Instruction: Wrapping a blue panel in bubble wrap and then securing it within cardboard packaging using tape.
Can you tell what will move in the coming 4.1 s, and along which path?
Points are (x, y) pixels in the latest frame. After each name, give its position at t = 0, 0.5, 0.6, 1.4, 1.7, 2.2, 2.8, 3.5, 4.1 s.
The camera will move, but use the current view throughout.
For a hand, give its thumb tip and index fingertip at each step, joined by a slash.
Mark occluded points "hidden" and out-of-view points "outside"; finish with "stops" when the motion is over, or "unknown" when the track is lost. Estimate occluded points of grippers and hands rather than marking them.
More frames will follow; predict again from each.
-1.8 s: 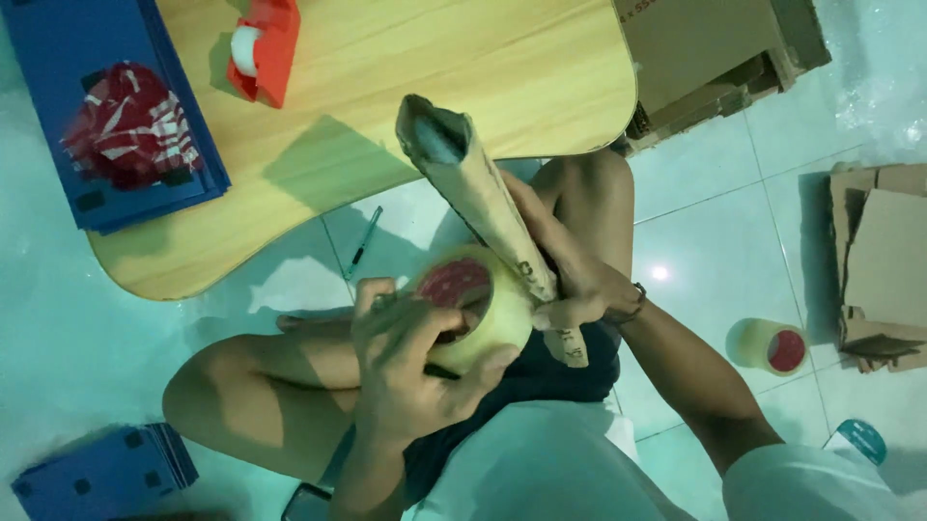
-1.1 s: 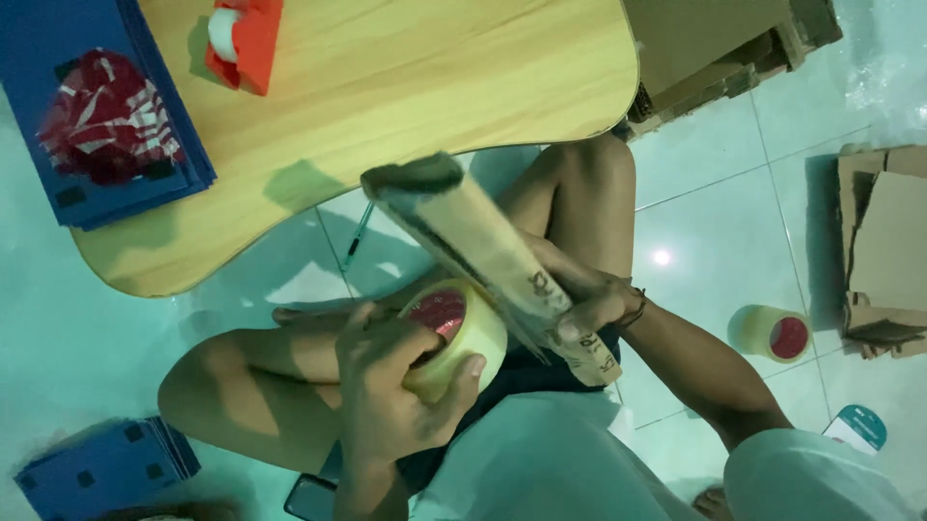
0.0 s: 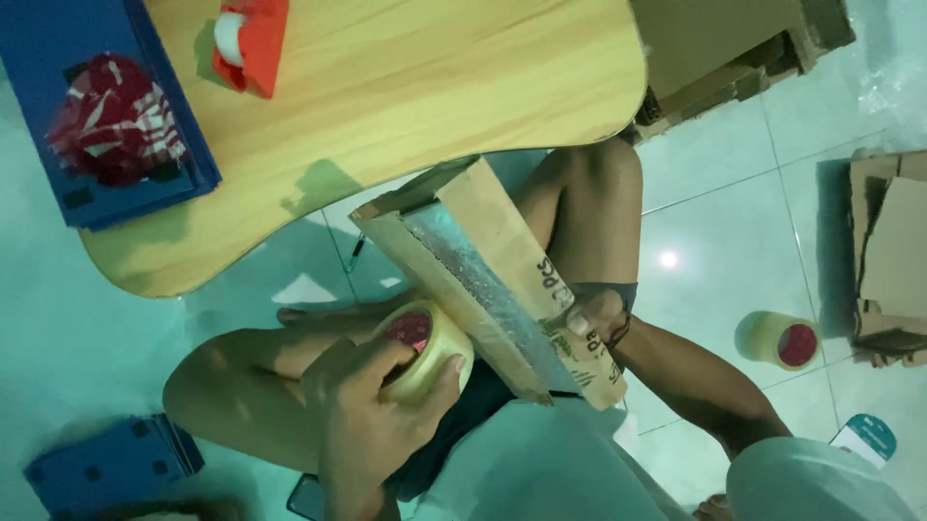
cardboard-wrapped panel package: (487, 282) (483, 309) (484, 309) (481, 281) (495, 258) (477, 109) (440, 59) (447, 77) (447, 49)
clear packing tape roll with red core: (422, 352) (410, 340) (410, 337) (429, 326) (442, 323) (428, 217) (411, 166) (423, 131) (436, 132)
left hand: (454, 366)/(414, 361) (465, 336)/(418, 341) (467, 332)/(423, 338) (483, 317)/(429, 329) (491, 362)/(447, 329) (448, 248)/(420, 225) (411, 189)/(409, 165) (432, 168)/(426, 162) (432, 181)/(416, 157)
right hand: (553, 335)/(479, 259) (564, 389)/(486, 312) (564, 396)/(485, 319) (506, 295)/(494, 308) (530, 272)/(522, 212) (513, 115)/(509, 83) (429, 64)/outside (447, 14)/outside (443, 192)/(457, 161)

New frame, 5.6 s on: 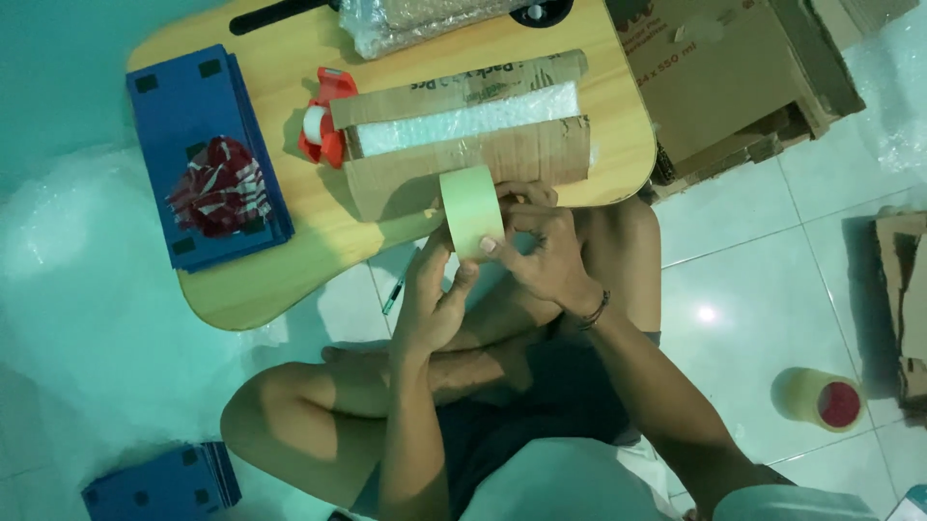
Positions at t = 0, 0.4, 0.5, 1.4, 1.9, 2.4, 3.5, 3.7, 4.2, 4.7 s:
small green cutter knife: (394, 295) (394, 295) (403, 274) (416, 310) (415, 166) (455, 137) (455, 129) (449, 131) (408, 137) (470, 135)
left hand: (470, 267)/(474, 225) (418, 309)/(415, 305) (413, 303)/(403, 298) (392, 336)/(395, 322) (370, 196)/(384, 168) (391, 161)/(430, 142) (389, 162)/(408, 166) (377, 178)/(405, 155) (371, 172)/(375, 157) (408, 174)/(421, 180)

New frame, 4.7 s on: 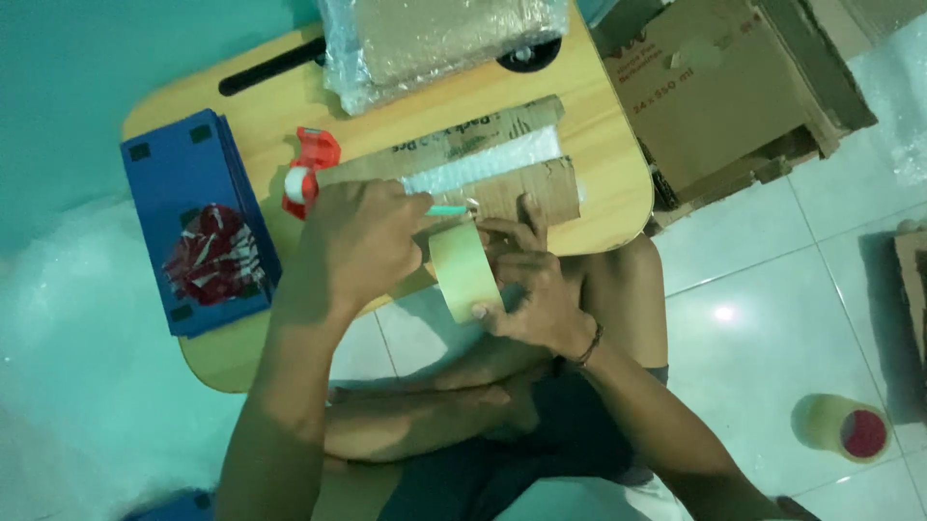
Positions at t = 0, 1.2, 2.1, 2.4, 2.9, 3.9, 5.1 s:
small green cutter knife: (446, 211) (434, 183) (439, 200) (454, 211) (426, 214) (457, 209) (422, 202)
left hand: (398, 230)/(412, 234) (425, 183)/(414, 206) (424, 197)/(415, 186) (441, 209)/(423, 200) (410, 216)/(394, 205) (441, 202)/(414, 215) (410, 196)/(391, 187)
right hand: (466, 309)/(497, 298) (473, 313)/(502, 304) (478, 320)/(479, 290) (478, 317)/(478, 283) (480, 322)/(479, 283) (477, 321)/(484, 289) (477, 312)/(477, 282)

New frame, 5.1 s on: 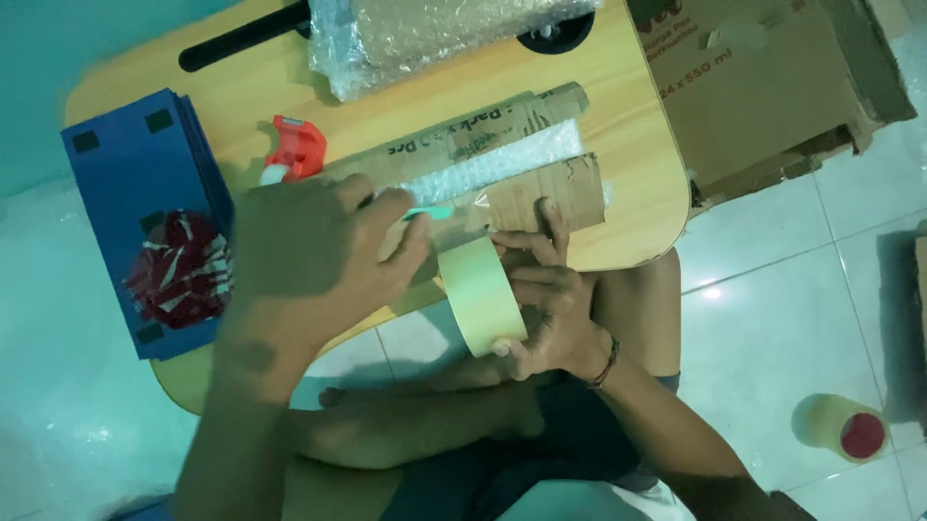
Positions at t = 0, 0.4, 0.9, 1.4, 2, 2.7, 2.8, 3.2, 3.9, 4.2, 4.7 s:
clear packing tape roll with red core: (481, 295) (481, 291) (482, 293) (480, 293) (480, 292) (483, 293) (480, 294) (478, 293) (483, 295) (489, 300) (480, 324)
small green cutter knife: (430, 213) (449, 183) (461, 204) (435, 220) (448, 209) (446, 214) (461, 210) (449, 214) (405, 221) (369, 302) (409, 368)
left hand: (417, 206)/(393, 193) (437, 193)/(439, 172) (420, 207)/(436, 185) (404, 226)/(412, 201) (420, 205)/(407, 198) (414, 209)/(399, 199) (422, 209)/(413, 209) (408, 226)/(409, 208) (389, 229)/(375, 205) (382, 322)/(394, 320) (487, 379)/(440, 385)
right hand: (491, 341)/(489, 296) (490, 353)/(510, 324) (494, 345)/(493, 302) (495, 346)/(494, 306) (493, 343)/(496, 306) (492, 346)/(493, 303) (490, 346)/(503, 311) (491, 341)/(509, 312) (496, 346)/(513, 319) (496, 364)/(519, 321) (524, 391)/(531, 345)

